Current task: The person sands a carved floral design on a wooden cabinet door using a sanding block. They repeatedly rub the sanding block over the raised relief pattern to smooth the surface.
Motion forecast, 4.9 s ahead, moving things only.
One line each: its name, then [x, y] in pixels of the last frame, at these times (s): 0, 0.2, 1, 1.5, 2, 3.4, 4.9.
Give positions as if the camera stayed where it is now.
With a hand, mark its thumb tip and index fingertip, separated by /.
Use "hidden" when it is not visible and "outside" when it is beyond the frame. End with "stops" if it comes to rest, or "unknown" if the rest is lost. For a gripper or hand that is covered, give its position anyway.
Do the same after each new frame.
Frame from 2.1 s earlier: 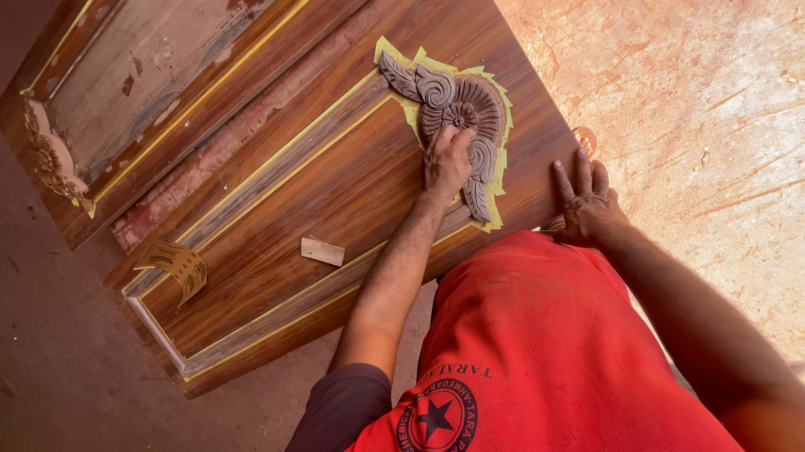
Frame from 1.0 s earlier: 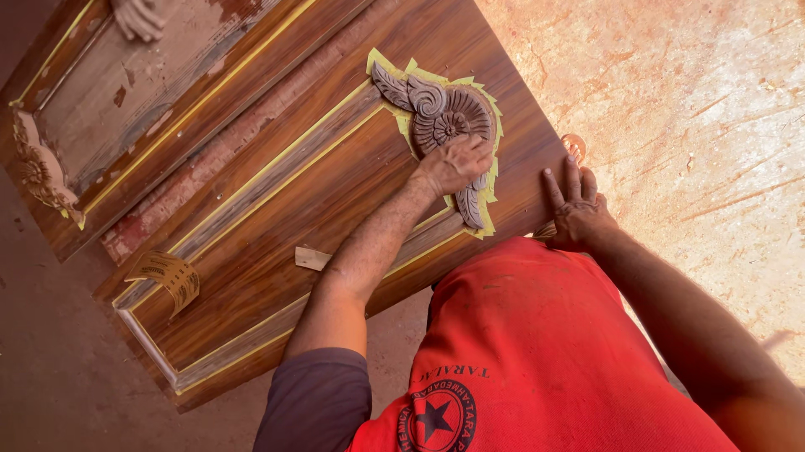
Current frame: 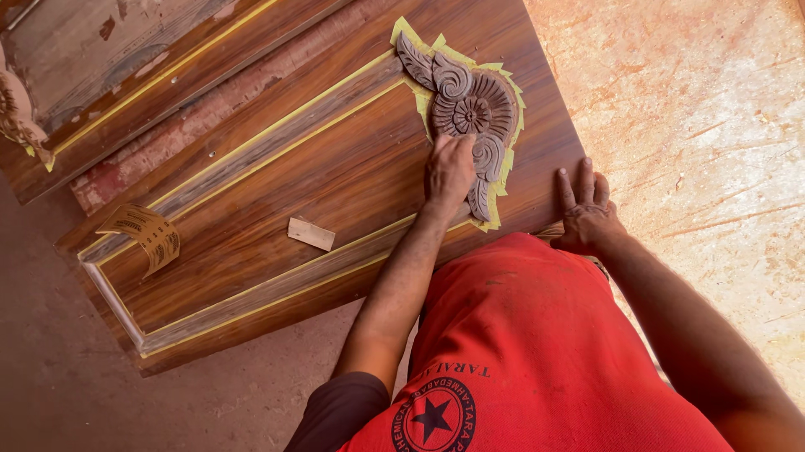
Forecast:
small blue-backed sandpaper piece: [463, 138] hidden hidden hidden [442, 149] [515, 159] [460, 165]
left hand: [468, 153]/[471, 138] [472, 181]/[478, 157] [484, 178]/[485, 153] [477, 171]/[476, 145] [445, 149]/[449, 143] [514, 163]/[519, 156] [476, 163]/[468, 154]
right hand: [549, 250]/[560, 171] [546, 248]/[561, 170] [545, 256]/[565, 176] [548, 248]/[562, 167] [548, 248]/[562, 170] [526, 191]/[531, 155] [551, 197]/[600, 151]

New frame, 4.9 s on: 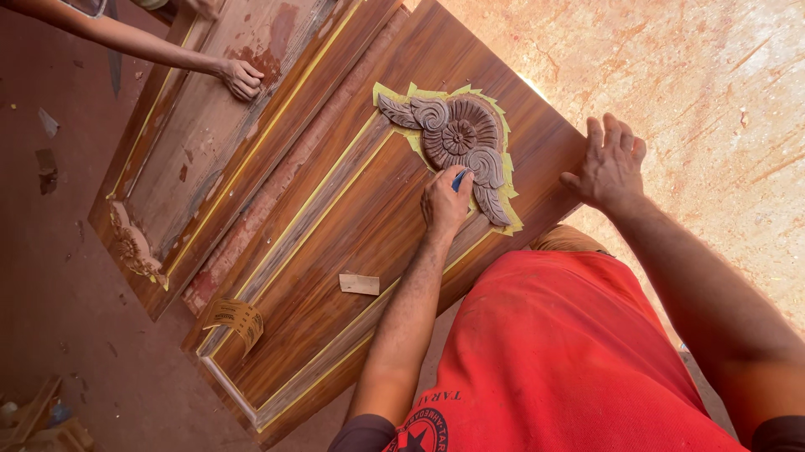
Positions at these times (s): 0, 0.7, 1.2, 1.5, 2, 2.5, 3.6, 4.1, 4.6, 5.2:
small blue-backed sandpaper piece: [459, 180] [463, 173] [470, 175] [465, 174] [471, 172] [464, 168] [457, 161] [460, 161] [464, 162] [488, 154]
left hand: [471, 173]/[463, 168] [476, 165]/[467, 163] [475, 177]/[470, 177] [478, 171]/[468, 168] [479, 170]/[472, 171] [478, 169]/[472, 173] [469, 157]/[460, 160] [472, 151]/[480, 153] [476, 160]/[468, 169] [506, 164]/[495, 171]

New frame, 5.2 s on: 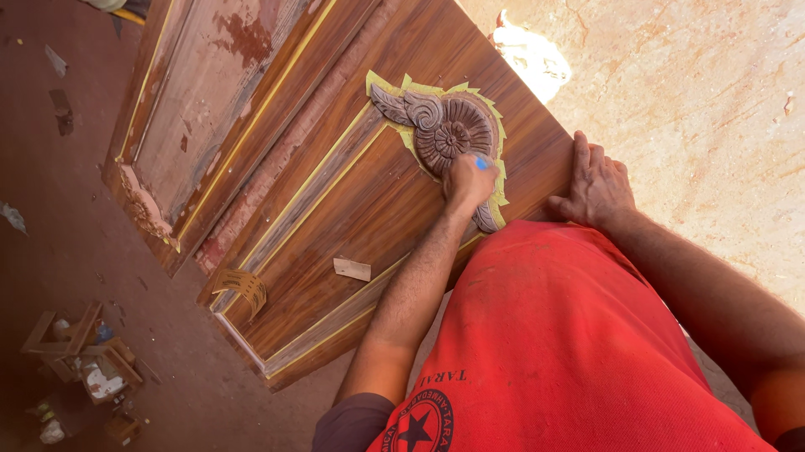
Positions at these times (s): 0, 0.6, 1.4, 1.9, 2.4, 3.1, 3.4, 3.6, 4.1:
small blue-backed sandpaper piece: [482, 163] [464, 158] [477, 203] [422, 192] [421, 131] [452, 172] [422, 177] [414, 162] [396, 129]
left hand: [499, 176]/[488, 181] [479, 160]/[469, 172] [491, 208]/[479, 209] [438, 188]/[439, 194] [430, 131]/[421, 131] [469, 171]/[466, 180] [440, 169]/[421, 175] [417, 158]/[411, 155] [398, 132]/[396, 129]

